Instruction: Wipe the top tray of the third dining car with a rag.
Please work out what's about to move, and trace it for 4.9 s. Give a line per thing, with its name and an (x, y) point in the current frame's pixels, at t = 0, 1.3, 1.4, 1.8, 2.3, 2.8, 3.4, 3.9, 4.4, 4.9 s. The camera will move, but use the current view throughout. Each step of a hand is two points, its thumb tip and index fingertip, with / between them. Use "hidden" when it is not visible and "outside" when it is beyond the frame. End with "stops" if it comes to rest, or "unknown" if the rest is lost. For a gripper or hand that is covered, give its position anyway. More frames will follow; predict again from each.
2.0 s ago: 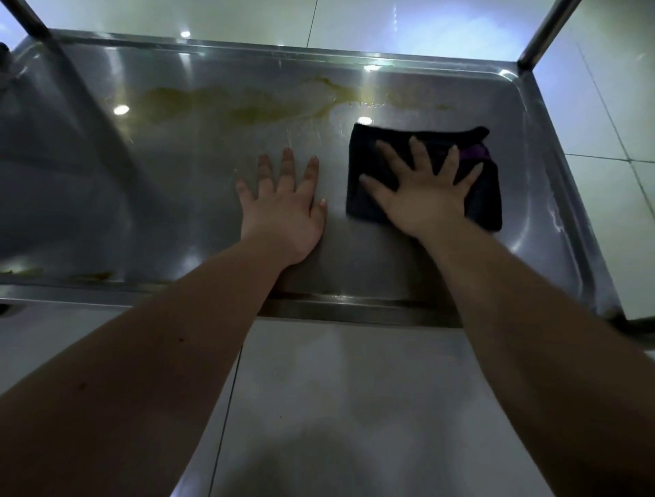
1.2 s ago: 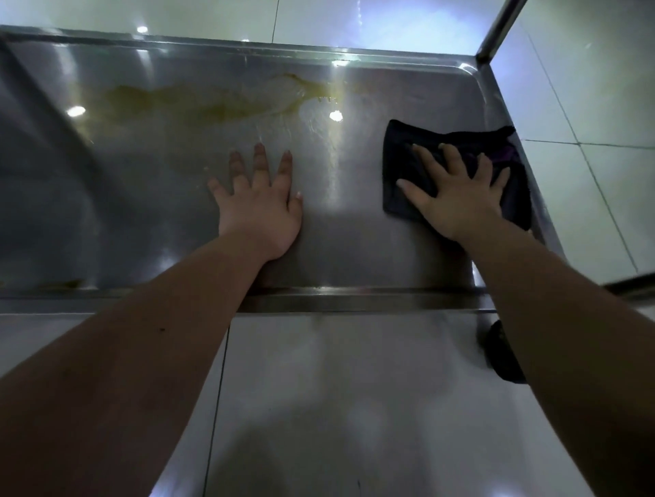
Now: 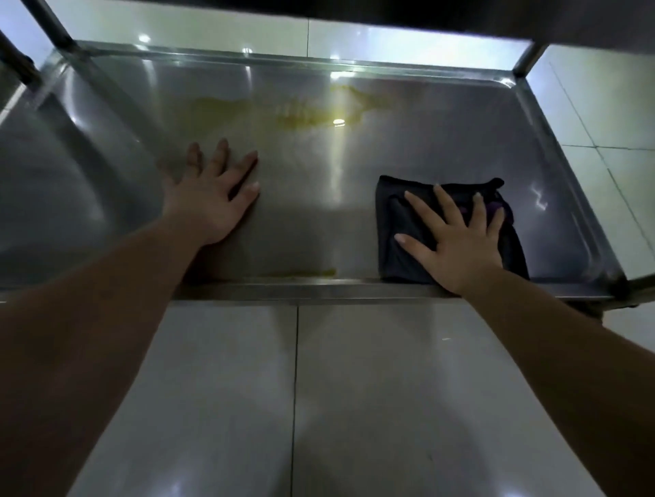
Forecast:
dark folded rag with purple lining: (448, 232) (333, 163) (337, 201) (332, 165) (408, 143) (325, 139) (325, 147) (360, 147) (357, 224) (279, 236)
left hand: (256, 184)/(253, 152) (248, 178)/(247, 145) (247, 178)/(247, 145) (247, 181)/(248, 147) (249, 179)/(247, 145) (250, 182)/(245, 145) (253, 183)/(246, 147) (253, 183)/(248, 148) (253, 183)/(246, 148) (224, 173)/(235, 145)
right hand: (400, 235)/(411, 190) (286, 169)/(305, 136) (288, 209)/(307, 167) (283, 165)/(305, 134) (365, 139)/(390, 116) (285, 145)/(298, 113) (273, 150)/(289, 118) (310, 148)/(333, 119) (312, 235)/(324, 193) (228, 233)/(247, 195)

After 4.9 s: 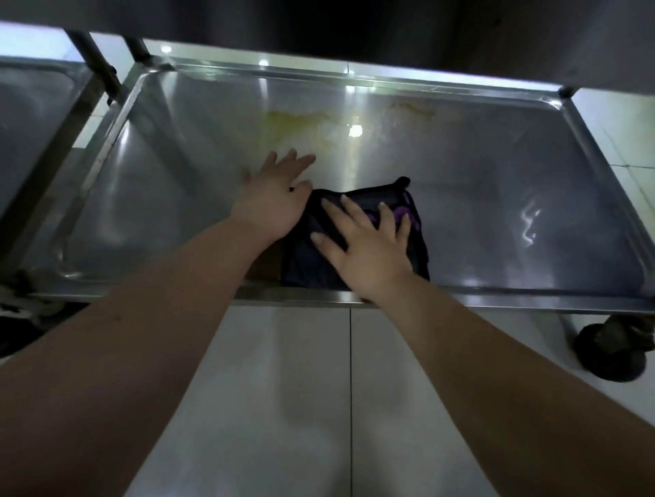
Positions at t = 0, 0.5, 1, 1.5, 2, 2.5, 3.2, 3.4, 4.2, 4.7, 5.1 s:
dark folded rag with purple lining: (355, 238) (348, 235) (350, 228) (286, 207) (241, 228) (242, 229) (281, 170) (257, 232) (274, 212) (272, 230) (346, 157)
left hand: (305, 178)/(312, 153) (304, 217)/(295, 205) (391, 218)/(383, 182) (328, 211)/(319, 171) (280, 236)/(272, 187) (296, 240)/(283, 187) (334, 188)/(321, 145) (310, 260)/(304, 203) (327, 228)/(315, 179) (329, 234)/(317, 183) (400, 164)/(385, 127)
right hand: (312, 233)/(324, 199) (384, 227)/(393, 216) (409, 208)/(409, 187) (378, 236)/(385, 199) (379, 235)/(387, 200) (352, 197)/(359, 168) (353, 199)/(357, 167) (352, 200)/(357, 169) (356, 202)/(361, 172) (390, 225)/(399, 191) (391, 220)/(401, 187)

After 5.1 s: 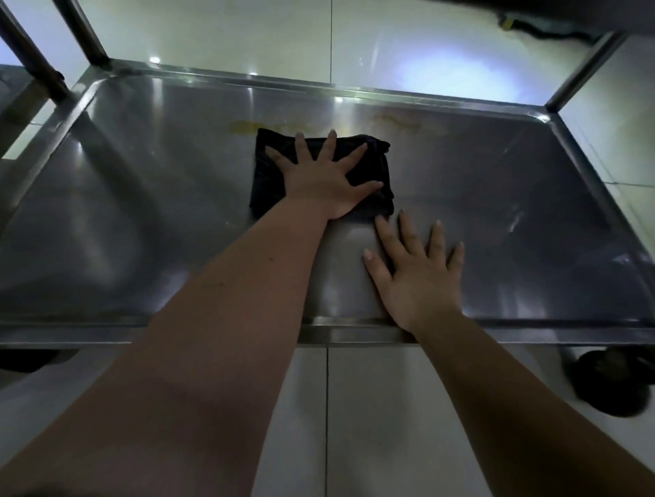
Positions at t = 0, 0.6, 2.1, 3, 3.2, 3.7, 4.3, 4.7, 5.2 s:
dark folded rag with purple lining: (321, 176) (320, 176) (151, 280) (97, 278) (100, 279) (49, 302) (124, 175) (47, 293) (138, 187)
left hand: (381, 185)/(364, 143) (378, 186)/(363, 146) (208, 306)/(207, 243) (184, 253)/(167, 197) (187, 266)/(169, 212) (147, 294)/(133, 231) (195, 174)/(182, 133) (138, 290)/(132, 226) (209, 183)/(191, 142)
right hand: (369, 250)/(382, 212) (369, 251)/(382, 211) (298, 254)/(305, 214) (228, 254)/(238, 210) (229, 254)/(239, 212) (232, 255)/(242, 214) (232, 259)/(239, 214) (228, 264)/(238, 219) (231, 258)/(241, 214)

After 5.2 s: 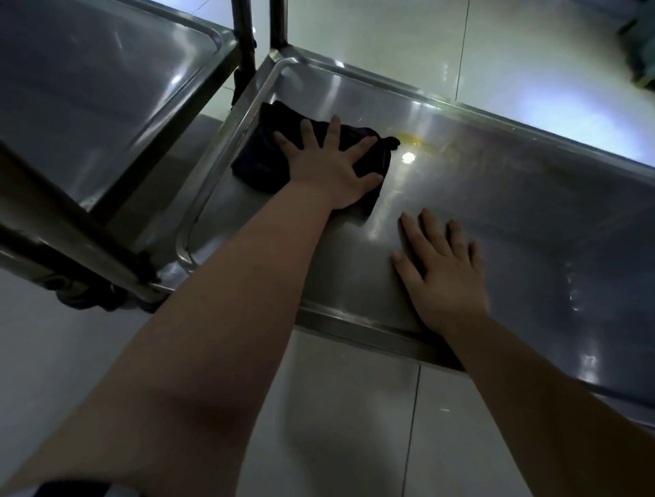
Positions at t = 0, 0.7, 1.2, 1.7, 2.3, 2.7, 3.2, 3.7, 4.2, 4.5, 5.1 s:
dark folded rag with purple lining: (313, 161) (284, 167) (291, 159) (276, 158) (412, 189) (346, 176) (287, 229) (249, 232) (319, 259) (323, 263) (543, 318)
left hand: (381, 175)/(370, 133) (358, 179)/(348, 135) (350, 178)/(347, 136) (340, 173)/(332, 133) (470, 207)/(462, 166) (417, 186)/(399, 150) (353, 250)/(343, 200) (305, 251)/(298, 199) (388, 282)/(375, 230) (390, 283)/(376, 229) (624, 348)/(607, 296)
right hand: (398, 251)/(407, 212) (397, 251)/(406, 212) (399, 252)/(408, 212) (469, 280)/(476, 237) (478, 284)/(490, 240) (473, 285)/(486, 242) (471, 284)/(486, 242) (424, 282)/(436, 241) (476, 290)/(476, 249) (577, 329)/(569, 289) (637, 350)/(636, 302)

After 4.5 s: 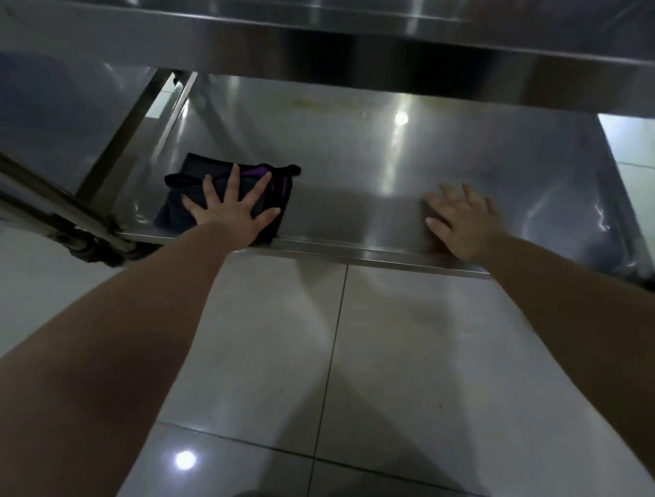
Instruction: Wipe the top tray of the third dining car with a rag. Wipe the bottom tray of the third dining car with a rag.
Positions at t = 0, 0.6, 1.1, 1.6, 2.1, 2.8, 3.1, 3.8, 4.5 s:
dark folded rag with purple lining: (226, 200) (405, 216) (413, 217) (409, 210) (414, 218) outside hidden hidden hidden
left hand: (278, 207)/(265, 172) (466, 226)/(452, 190) (389, 193)/(379, 180) (372, 169)/(362, 159) (395, 192)/(388, 177) (571, 318)/(612, 289) unknown
right hand: (428, 219)/(428, 191) (476, 225)/(476, 191) (441, 206)/(442, 184) (447, 184)/(449, 174) (444, 203)/(439, 196) outside unknown

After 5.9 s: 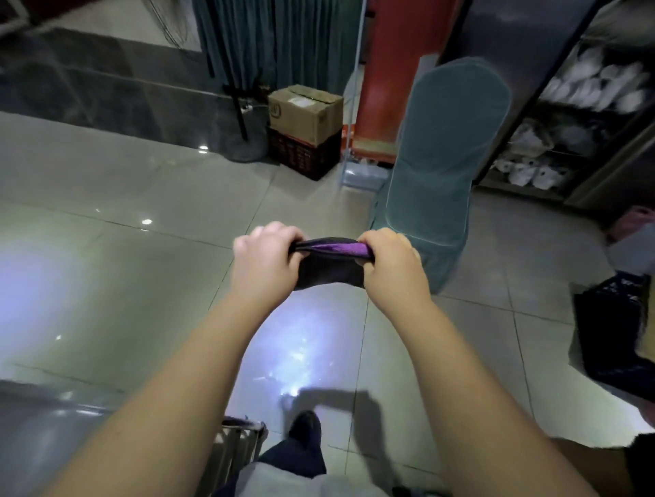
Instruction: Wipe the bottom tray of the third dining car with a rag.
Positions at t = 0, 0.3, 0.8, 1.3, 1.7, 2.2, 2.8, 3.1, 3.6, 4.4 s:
dark folded rag with purple lining: (332, 262) (286, 169) (120, 146) outside outside (16, 297) (107, 368) (114, 384) (91, 434) (62, 437)
left hand: (296, 246)/(303, 242) (255, 156)/(260, 154) (90, 158)/(91, 154) outside outside (55, 301)/(29, 313) (120, 375)/(109, 384) (127, 397)/(118, 401) (87, 464)/(83, 481) (102, 467)/(86, 493)
right hand: (375, 255)/(361, 248) (321, 157)/(308, 151) (142, 124)/(124, 124) outside outside outside (96, 359)/(90, 369) (92, 384)/(88, 392) (54, 437)/(25, 462) (98, 437)/(75, 469)

